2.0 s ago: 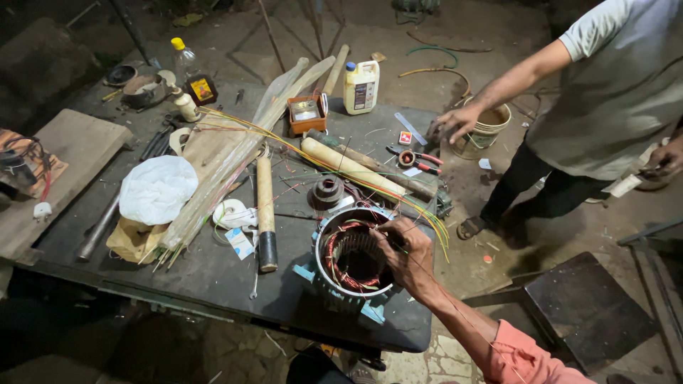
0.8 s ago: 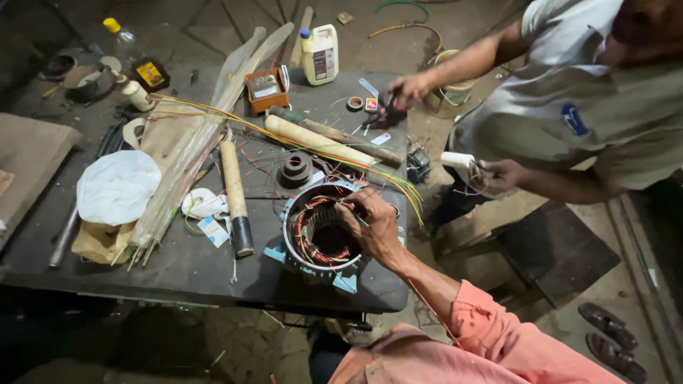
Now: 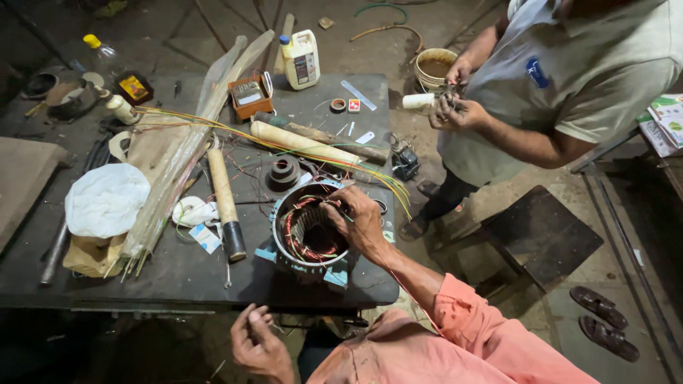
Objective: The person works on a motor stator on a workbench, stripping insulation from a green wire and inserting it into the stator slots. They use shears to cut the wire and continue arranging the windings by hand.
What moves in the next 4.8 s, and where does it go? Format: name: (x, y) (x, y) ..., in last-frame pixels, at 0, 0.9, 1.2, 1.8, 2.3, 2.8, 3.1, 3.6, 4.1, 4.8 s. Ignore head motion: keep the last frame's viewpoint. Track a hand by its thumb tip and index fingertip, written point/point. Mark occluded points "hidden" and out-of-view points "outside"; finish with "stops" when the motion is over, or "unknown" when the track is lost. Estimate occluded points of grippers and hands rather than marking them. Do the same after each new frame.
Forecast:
thin copper wire: (239, 339) (302, 241) (306, 235) (318, 243) (329, 246) (333, 239) (330, 236) (329, 229) (327, 220) (330, 220)
left hand: (254, 310)/(251, 303) (323, 259)/(320, 255) (326, 254)/(323, 250) (325, 247)/(321, 245) (327, 245)/(321, 243) (320, 250)/(317, 249) (317, 248)/(314, 246) (320, 239)/(316, 239) stops
right hand: (324, 206)/(332, 197) (322, 208)/(331, 198) (323, 210)/(332, 201) (320, 214)/(328, 204) (325, 209)/(331, 200) (350, 198)/(351, 195) (345, 213)/(342, 203) (337, 202)/(325, 192) (334, 197)/(329, 190) (341, 199)/(341, 191)

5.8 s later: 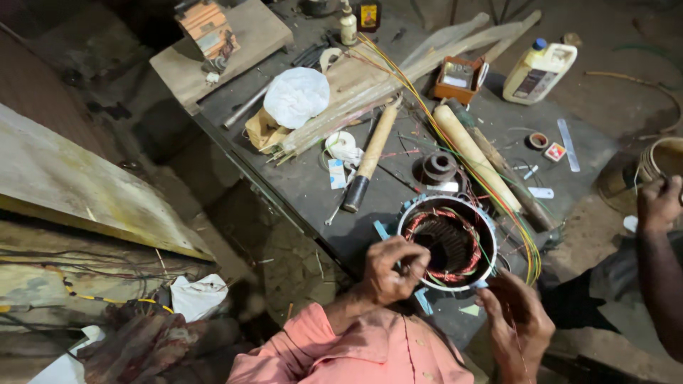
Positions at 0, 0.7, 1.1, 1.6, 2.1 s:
thin copper wire: (454, 275) (428, 270) (426, 257) (434, 252) (440, 251)
left hand: (424, 257)/(423, 252) (407, 251)/(404, 247) (405, 242)/(402, 231) (426, 255)/(421, 243) (425, 253)/(423, 245)
right hand: (487, 291)/(501, 272) (455, 288)/(459, 276) (453, 276)/(459, 263) (459, 251)/(462, 245) (474, 250)/(474, 242)

